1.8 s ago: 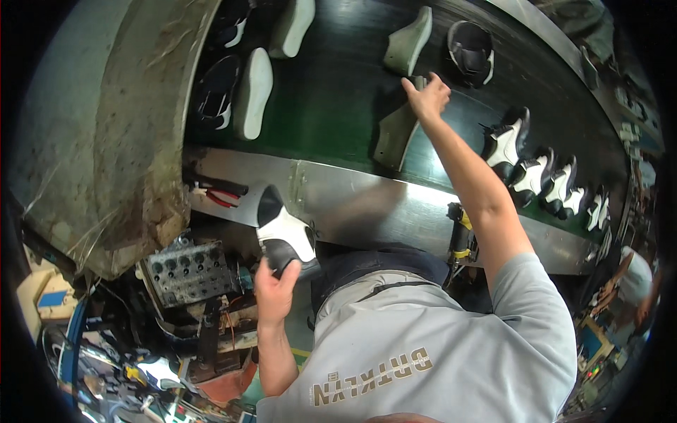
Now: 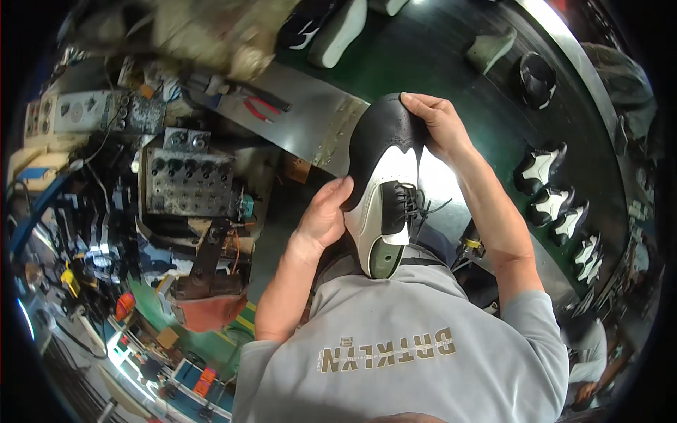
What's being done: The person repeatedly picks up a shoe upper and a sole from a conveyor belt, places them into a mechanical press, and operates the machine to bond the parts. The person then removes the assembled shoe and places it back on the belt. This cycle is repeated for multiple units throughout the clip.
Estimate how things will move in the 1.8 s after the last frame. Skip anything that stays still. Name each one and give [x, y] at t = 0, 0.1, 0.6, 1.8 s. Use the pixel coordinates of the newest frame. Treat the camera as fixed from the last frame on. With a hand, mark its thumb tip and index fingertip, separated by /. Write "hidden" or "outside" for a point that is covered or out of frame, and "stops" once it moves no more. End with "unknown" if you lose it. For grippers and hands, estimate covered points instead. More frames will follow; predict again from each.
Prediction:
black and white shoe upper: [385, 174] [353, 187] [180, 262] [116, 262]
green shoe last: [385, 257] [364, 268] [223, 323] [144, 278]
left hand: [350, 187]/[368, 180] [321, 183]/[335, 185] [171, 274]/[182, 272] [116, 278]/[117, 271]
right hand: [405, 97]/[394, 100] [363, 103]/[355, 106] [137, 197]/[147, 204] [111, 243]/[112, 246]

